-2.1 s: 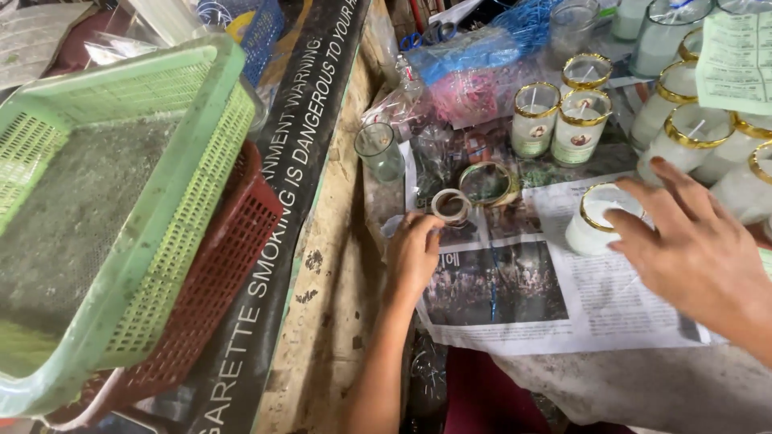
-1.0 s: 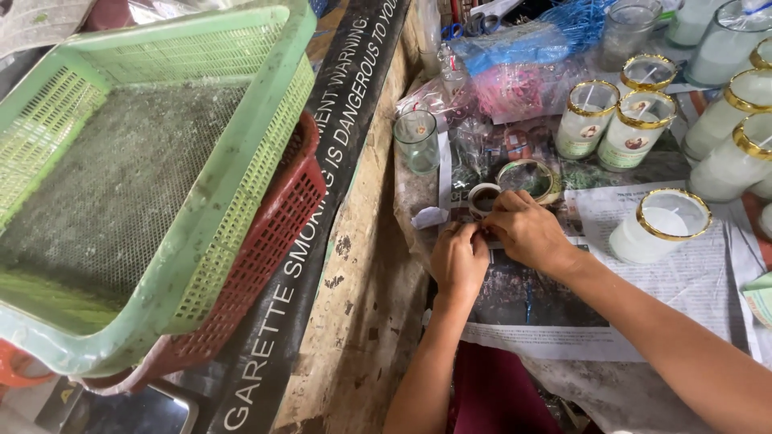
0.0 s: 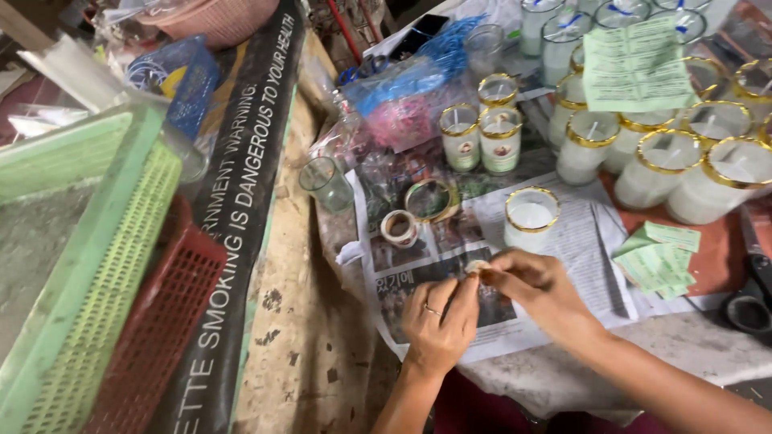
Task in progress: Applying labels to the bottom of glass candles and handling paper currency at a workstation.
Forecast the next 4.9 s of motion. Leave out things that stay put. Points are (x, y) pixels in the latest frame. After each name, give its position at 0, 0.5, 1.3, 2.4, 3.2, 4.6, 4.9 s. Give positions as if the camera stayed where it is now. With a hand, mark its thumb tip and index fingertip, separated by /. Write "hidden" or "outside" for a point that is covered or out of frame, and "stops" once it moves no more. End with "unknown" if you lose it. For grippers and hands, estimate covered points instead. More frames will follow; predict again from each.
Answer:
gold-rimmed glass candle: (531, 219) (533, 233) (519, 235) (539, 229) (531, 207) (506, 221) (511, 219)
small oval portrait sticker: (476, 268) (594, 244) (528, 232) hidden (532, 197) (500, 210) (504, 212)
green paper label: hidden hidden hidden (643, 254) (547, 231) (510, 237) (515, 238)
left hand: (472, 287)/(473, 276) (528, 221)/(536, 211) (501, 213)/(521, 205) (529, 270)/(497, 205) (529, 221)/(525, 188) (520, 242)/(497, 208) (522, 243)/(498, 206)
right hand: (489, 275)/(484, 281) (608, 250)/(592, 250) (533, 234)/(542, 240) (636, 263)/(630, 258) (562, 227)/(572, 233) outside outside

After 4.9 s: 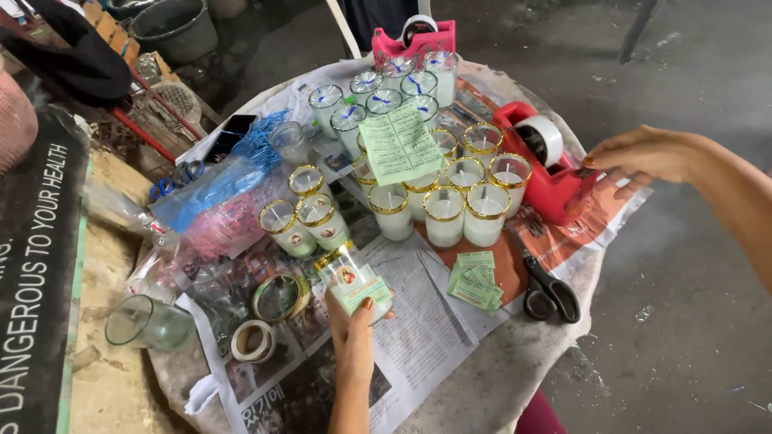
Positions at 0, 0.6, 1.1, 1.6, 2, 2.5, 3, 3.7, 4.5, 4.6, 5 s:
gold-rimmed glass candle: (353, 281) (347, 283) (361, 277) (371, 285) (372, 288) (374, 283) (376, 289) (384, 284) (397, 296) (396, 297) (406, 297)
small oval portrait sticker: (346, 276) (341, 274) (356, 271) (373, 277) (364, 280) (353, 273) (365, 281) (376, 273) hidden hidden hidden
green paper label: (364, 297) (360, 297) (376, 291) (388, 299) (380, 304) (371, 300) (377, 306) (391, 301) (404, 314) (404, 315) (415, 317)
left hand: (369, 299)/(342, 272) (363, 298)/(331, 276) (377, 297)/(350, 267) (391, 301)/(353, 263) (384, 304)/(362, 269) (364, 302)/(383, 281) (378, 304)/(378, 276) (383, 303)/(379, 273) (390, 302)/(392, 262) (392, 303)/(393, 263) (399, 306)/(403, 266)
right hand: (589, 163)/(583, 167) (598, 178)/(594, 180) (567, 228)/(555, 236) (410, 282)/(423, 285) (401, 290)/(411, 285) (411, 292)/(409, 268) (587, 167)/(581, 170) (590, 204)/(582, 202) (406, 295)/(400, 302) (408, 298)/(406, 301) (410, 300)/(411, 303)

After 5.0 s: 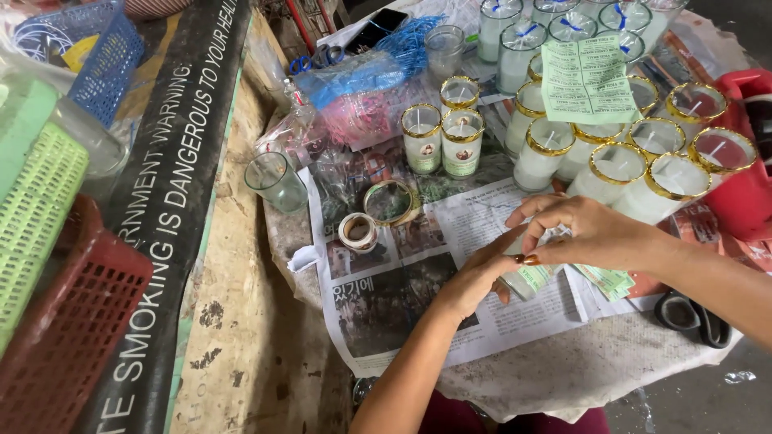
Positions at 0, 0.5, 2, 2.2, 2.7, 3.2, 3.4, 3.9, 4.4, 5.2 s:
gold-rimmed glass candle: (534, 253) (533, 253) (433, 165) stops
gold-rimmed glass candle: (543, 153) (543, 153) (543, 153) (543, 153) (543, 153) (543, 153) (543, 153) (532, 161) (488, 230) (494, 230)
green paper label: (532, 276) (548, 275) (439, 188) stops
left hand: (518, 259)/(528, 222) (537, 278)/(522, 207) (360, 301)/(362, 281) (302, 288)/(302, 271) (441, 259)/(452, 248) (485, 238)/(496, 225) (490, 239)/(497, 226) (451, 220)/(458, 195) (440, 212)/(452, 200) (470, 239)/(475, 224)
right hand: (533, 257)/(531, 261) (519, 247)/(509, 226) (498, 241)/(494, 213) (493, 245)/(487, 231) (583, 292)/(578, 280) (716, 233)/(709, 221) (624, 191)/(616, 188) (536, 170)/(545, 168) (522, 238)/(512, 224) (602, 282)/(612, 281)

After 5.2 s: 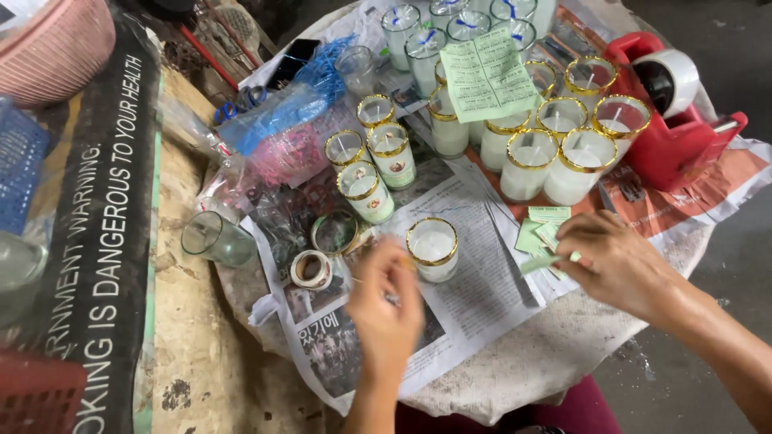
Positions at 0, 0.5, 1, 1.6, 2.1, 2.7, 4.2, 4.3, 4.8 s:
gold-rimmed glass candle: (432, 250) (432, 250) (434, 248) (451, 225) (450, 228) (435, 227) (449, 229) (451, 230) (458, 233)
green paper label: (543, 260) (425, 288) (515, 239) (460, 249) (457, 245) (441, 247) (455, 249) (458, 249) (448, 251)
left hand: (411, 265)/(412, 250) (425, 294)/(426, 295) (460, 279)/(412, 232) (439, 241)/(449, 209) (458, 252)/(448, 212) (447, 252)/(421, 216) (462, 253)/(437, 207) (464, 255)/(441, 209) (452, 256)/(462, 230)
right hand: (554, 268)/(563, 265) (458, 310)/(454, 286) (540, 243)/(533, 237) (481, 244)/(473, 237) (480, 240)/(474, 235) (754, 111)/(745, 115) (475, 242)/(509, 244) (476, 239)/(505, 242) (508, 248)/(508, 229)

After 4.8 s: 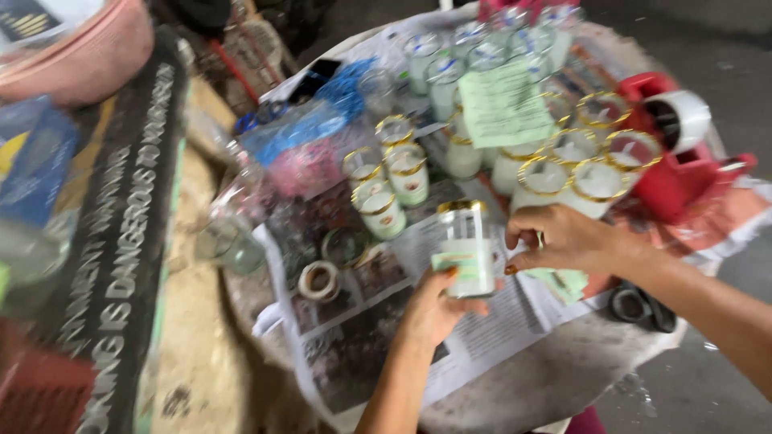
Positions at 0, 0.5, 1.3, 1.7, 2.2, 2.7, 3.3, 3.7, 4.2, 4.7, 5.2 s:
gold-rimmed glass candle: (466, 248) (471, 256) (489, 252) (493, 259) (499, 261) (480, 254) (477, 245) stops
white sticker roll: (320, 281) (320, 281) (320, 281) (320, 281) (320, 281) (320, 281) (320, 281) (321, 272) (344, 272) stops
green paper label: (455, 265) (473, 274) (485, 270) (490, 281) (501, 277) (491, 274) hidden hidden hidden hidden hidden
left hand: (459, 270)/(470, 246) (466, 275)/(471, 245) (474, 265)/(482, 232) (472, 264)/(480, 231) (491, 291)/(493, 243) (493, 294)/(447, 223) (373, 313)/(369, 285) (312, 296)/(316, 274) (349, 290)/(347, 280) (345, 300)/(346, 290) (346, 297)/(343, 291)
right hand: (513, 266)/(514, 247) (720, 158)/(707, 161) (665, 243)/(634, 236) (500, 270)/(491, 276) (507, 274)/(483, 255) (485, 245)/(479, 243) (477, 286)/(494, 241) (352, 291)/(339, 276) (374, 280)/(370, 274) stops

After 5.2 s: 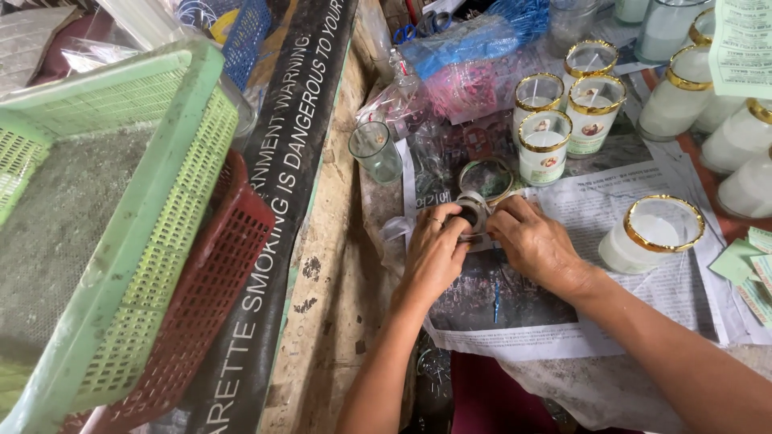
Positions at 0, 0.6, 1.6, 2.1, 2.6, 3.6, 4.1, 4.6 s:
gold-rimmed glass candle: (650, 235) (650, 235) (650, 235) (650, 235) (636, 230) (609, 238) (611, 250) (617, 165)
small oval portrait sticker: hidden hidden (447, 248) (512, 262) (707, 265) (624, 233) (621, 253) hidden
green paper label: hidden hidden hidden hidden hidden (610, 265) (609, 281) hidden
left hand: (464, 244)/(464, 237) (464, 248)/(461, 249) (440, 259)/(440, 259) (504, 274)/(513, 276) (645, 230)/(637, 199) (593, 194)/(626, 203) (594, 206)/(636, 209) (555, 187)/(551, 168)
right hand: (494, 232)/(497, 229) (482, 238)/(477, 235) (488, 239)/(483, 229) (513, 266)/(509, 275) (733, 279)/(712, 275) (631, 238)/(638, 237) (633, 255)/(644, 228) (608, 192)/(646, 142)

